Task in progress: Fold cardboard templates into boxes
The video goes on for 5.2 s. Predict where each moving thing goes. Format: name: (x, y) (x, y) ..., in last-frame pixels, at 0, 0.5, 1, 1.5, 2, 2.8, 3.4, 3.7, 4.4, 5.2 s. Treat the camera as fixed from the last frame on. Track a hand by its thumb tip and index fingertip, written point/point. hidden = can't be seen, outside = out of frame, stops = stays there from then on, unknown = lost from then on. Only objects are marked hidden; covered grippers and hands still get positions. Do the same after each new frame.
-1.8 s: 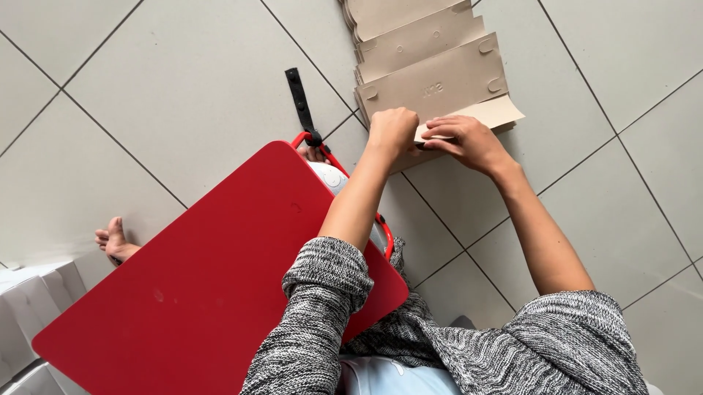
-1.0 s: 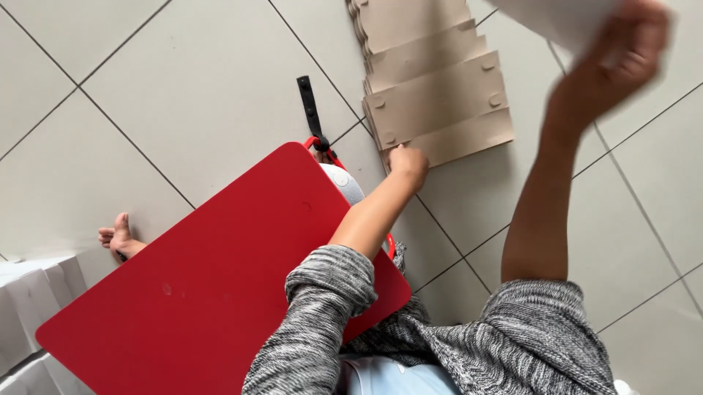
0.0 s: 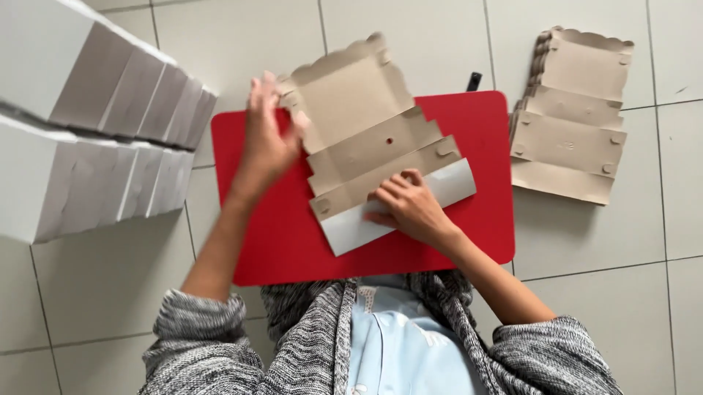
white and brown cardboard box template: (373, 148) (375, 143) (374, 164) (374, 186) (373, 171) (370, 157) (370, 168) (371, 166) (341, 127) (316, 152)
left hand: (302, 119)/(269, 79) (366, 220)/(353, 169) (368, 279)/(350, 211) (328, 243)/(327, 237) (363, 182)/(358, 142) (367, 131)/(344, 74) (350, 151)/(345, 115) (350, 140)/(344, 114) (378, 181)/(378, 162) (369, 190)/(379, 182)
right hand: (365, 213)/(372, 198) (404, 193)/(407, 169) (415, 266)/(413, 216) (451, 231)/(447, 228) (387, 186)/(387, 153) (359, 131)/(380, 65) (388, 141)/(393, 115) (403, 139)/(404, 110) (417, 153)/(433, 150) (408, 191)/(418, 201)

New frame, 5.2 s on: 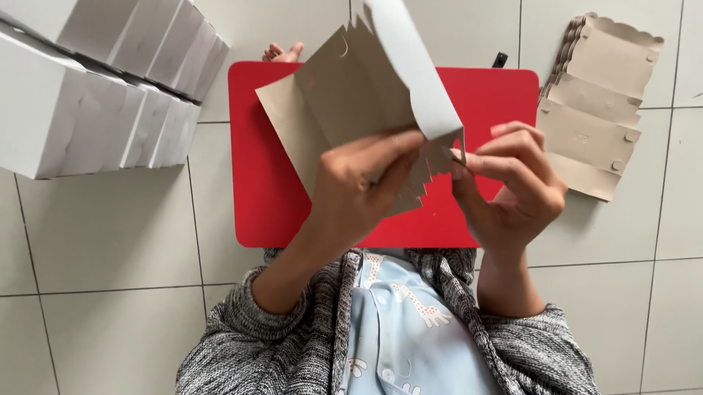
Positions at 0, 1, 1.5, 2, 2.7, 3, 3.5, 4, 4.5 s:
white and brown cardboard box template: (362, 104) (354, 77) (409, 113) (393, 148) (385, 174) (383, 176) (389, 121) (398, 102) (396, 102)
left hand: (416, 150)/(428, 142) (412, 153)/(417, 132) (377, 170)/(377, 186) (354, 248)/(378, 132) (420, 228)/(421, 186) (458, 204)/(440, 139) (405, 169)/(436, 114) (427, 187)/(437, 152) (417, 183)/(436, 143)
right hand: (453, 155)/(462, 166) (424, 149)/(430, 147) (524, 78)/(544, 31) (448, 135)/(446, 130) (446, 141)/(448, 148) (496, 113)/(485, 101) (469, 125)/(476, 117) (457, 144)/(468, 147) (449, 140)/(456, 141)

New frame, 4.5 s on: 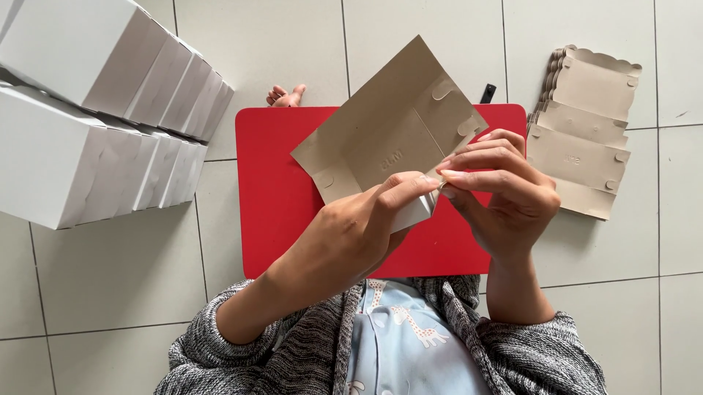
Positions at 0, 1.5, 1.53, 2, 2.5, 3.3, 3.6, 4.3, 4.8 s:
white and brown cardboard box template: (390, 148) (390, 136) (390, 137) (393, 138) (389, 138) (384, 127) (368, 133) (351, 129) (351, 134)
left hand: (414, 219)/(429, 185) (377, 199)/(420, 202) (377, 197)/(416, 199) (287, 215)/(314, 164) (406, 216)/(409, 173) (393, 194)/(410, 180) (404, 221)/(406, 166) (385, 182)/(385, 176) (376, 164)/(377, 155)
right hand: (441, 180)/(447, 181) (424, 218)/(422, 176) (419, 218)/(414, 177) (336, 228)/(330, 218) (496, 154)/(520, 136) (494, 116)/(492, 100) (402, 211)/(418, 180) (429, 181)/(430, 180) (416, 190)/(431, 196)

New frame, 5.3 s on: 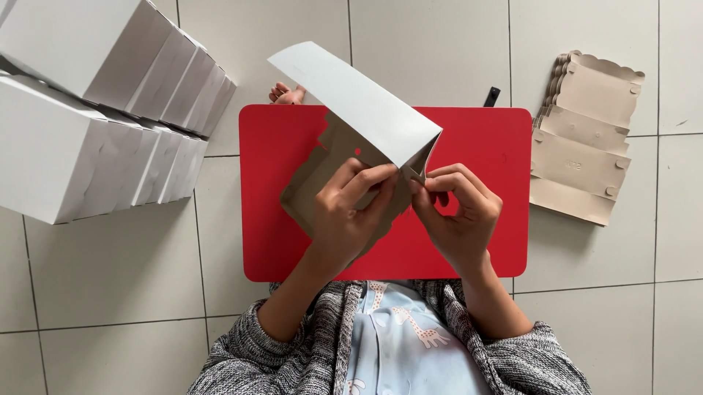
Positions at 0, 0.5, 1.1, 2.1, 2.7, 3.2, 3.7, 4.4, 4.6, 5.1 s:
white and brown cardboard box template: (357, 137) (353, 138) (353, 155) (339, 166) (345, 151) (320, 134) (380, 161) (395, 164) (396, 162) (406, 162)
left hand: (393, 176)/(397, 170) (398, 198)/(406, 170) (383, 202)/(379, 192) (380, 204)/(379, 185) (407, 208)/(386, 177) (363, 223)/(386, 204) (389, 196)/(405, 177) (425, 192)/(418, 191) (424, 179)/(419, 167) (389, 144)/(403, 152)
right hand: (413, 178)/(423, 193) (401, 177)/(420, 172) (408, 185)/(413, 186) (402, 201)/(399, 199) (397, 209)/(396, 203) (473, 180)/(438, 144) (484, 223)/(435, 128) (470, 176)/(463, 126) (450, 175)/(456, 137) (461, 159)/(450, 143)

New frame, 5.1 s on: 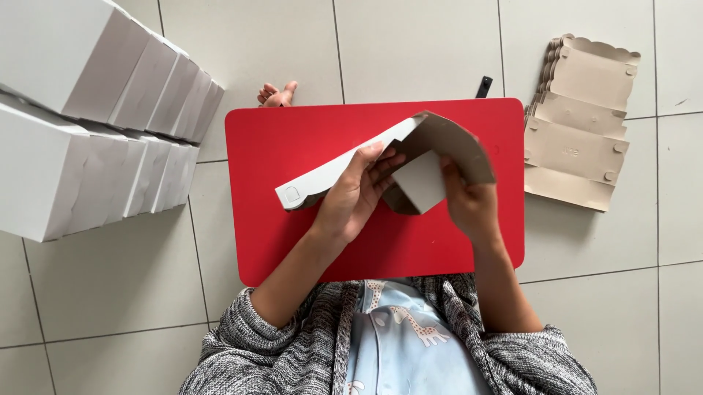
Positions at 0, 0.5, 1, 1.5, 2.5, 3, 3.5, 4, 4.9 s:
white and brown cardboard box template: (395, 159) (382, 160) (375, 171) (375, 169) (377, 166) (391, 159) (387, 155) (390, 151) (380, 137)
left hand: (376, 141)/(392, 148) (394, 154)/(403, 154) (389, 169)/(386, 149) (391, 167)/(400, 165) (406, 206)/(407, 167) (424, 189)/(420, 164) (412, 177)/(418, 166) (415, 170)/(423, 162) (397, 163)/(394, 145)
right hand: (451, 153)/(440, 137) (433, 159)/(418, 132) (397, 185)/(406, 152) (416, 163)/(411, 158) (404, 166)/(390, 152) (409, 159)/(414, 129) (432, 171)/(438, 171) (433, 163)/(438, 171) (423, 175)/(417, 169)

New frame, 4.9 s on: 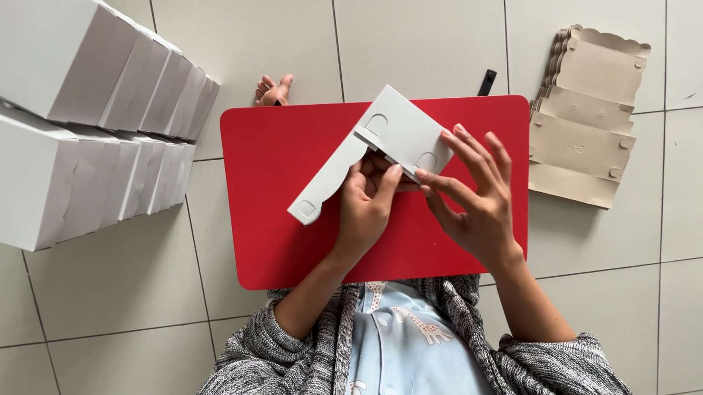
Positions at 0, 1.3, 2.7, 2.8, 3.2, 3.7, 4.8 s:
white and brown cardboard box template: (379, 143) (397, 165) (312, 152) (289, 133) outside outside hidden
left hand: (397, 168)/(394, 149) (362, 176)/(359, 122) (298, 210)/(265, 177) (267, 197)/(239, 166) outside outside (496, 139)/(516, 109)
right hand: (424, 182)/(418, 176) (403, 251)/(397, 188) (359, 156)/(364, 134) (348, 132)/(346, 115) outside outside (571, 124)/(614, 106)

